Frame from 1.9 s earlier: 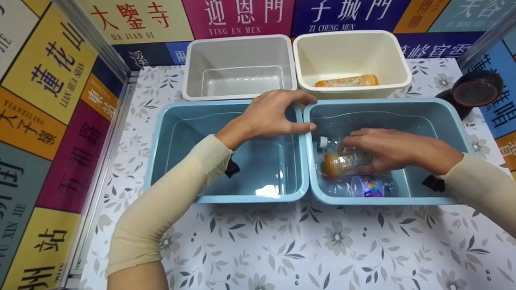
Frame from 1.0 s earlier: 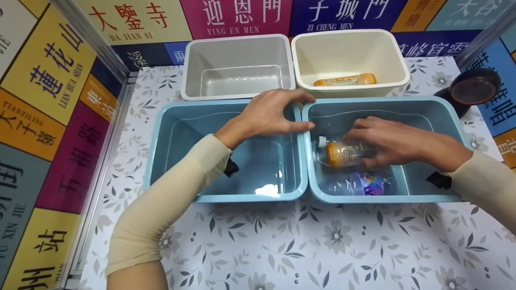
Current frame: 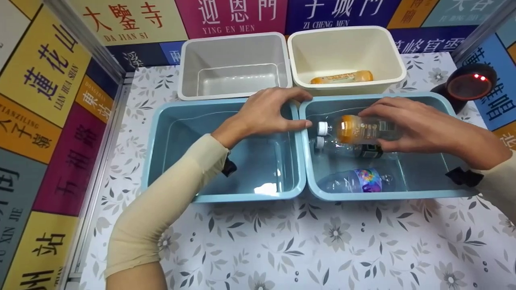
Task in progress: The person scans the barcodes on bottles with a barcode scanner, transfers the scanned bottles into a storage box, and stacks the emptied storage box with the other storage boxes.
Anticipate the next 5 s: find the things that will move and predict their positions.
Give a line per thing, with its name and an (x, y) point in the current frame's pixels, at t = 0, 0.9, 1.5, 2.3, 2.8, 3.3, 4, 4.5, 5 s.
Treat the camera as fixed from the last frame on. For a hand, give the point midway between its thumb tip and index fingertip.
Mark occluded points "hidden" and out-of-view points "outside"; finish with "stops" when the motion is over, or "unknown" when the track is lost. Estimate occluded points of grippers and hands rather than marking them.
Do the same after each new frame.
clear bottle with orange label and white cap: (368, 130) (387, 115) (402, 105) (427, 87) (433, 87) (436, 90) (439, 86) (461, 73) (468, 75)
right hand: (373, 129) (392, 113) (410, 102) (438, 80) (443, 77) (448, 80) (442, 87) (469, 73) (476, 72)

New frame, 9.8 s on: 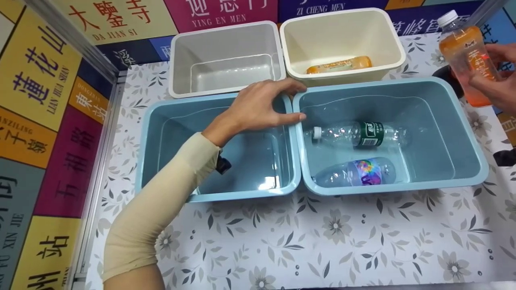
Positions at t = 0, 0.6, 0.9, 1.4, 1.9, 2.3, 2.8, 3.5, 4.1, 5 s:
clear bottle with orange label and white cap: (468, 60) (470, 53) (450, 45) (425, 38) (410, 38) (398, 35) (383, 34) (364, 41) (353, 47) (345, 51)
right hand: (479, 56) (485, 49) (466, 42) (439, 38) (426, 36) (414, 33) (399, 33) (379, 40) (367, 46) (354, 49)

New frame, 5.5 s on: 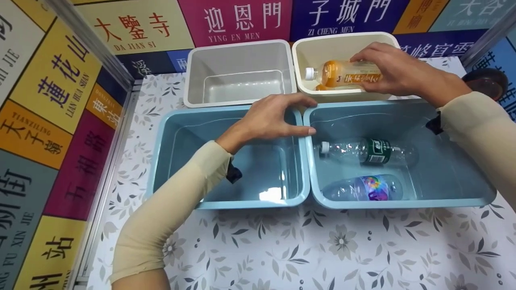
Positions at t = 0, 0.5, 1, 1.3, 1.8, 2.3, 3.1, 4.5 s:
clear bottle with orange label and white cap: (351, 75) (341, 78) stops
right hand: (360, 72) (358, 72) (361, 73) (368, 74) (380, 84) (382, 101) (385, 116) (366, 154)

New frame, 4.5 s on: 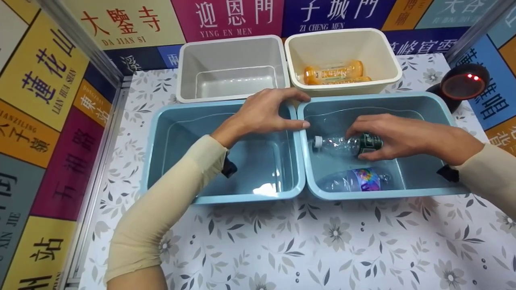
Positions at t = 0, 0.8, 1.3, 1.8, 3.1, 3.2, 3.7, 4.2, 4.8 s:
clear bottle with purple label and cap: (356, 181) (356, 181) (356, 181) (355, 180) (364, 152) (366, 149) (376, 139) (393, 122) (415, 109)
right hand: (358, 146) (351, 167) (353, 177) (354, 176) (370, 149) (373, 146) (382, 136) (400, 119) (418, 105)

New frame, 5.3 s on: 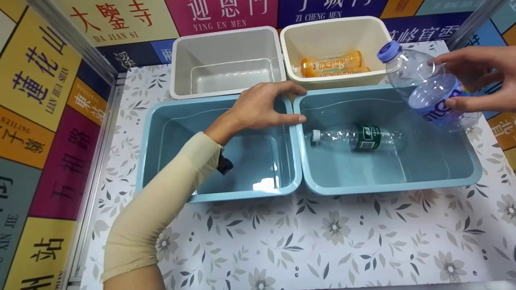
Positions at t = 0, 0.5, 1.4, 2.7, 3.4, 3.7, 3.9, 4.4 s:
clear bottle with purple label and cap: (431, 90) (451, 80) (470, 73) (462, 67) (465, 67) (461, 69) stops
right hand: (439, 79) (463, 69) (484, 60) (479, 63) (482, 65) (476, 70) stops

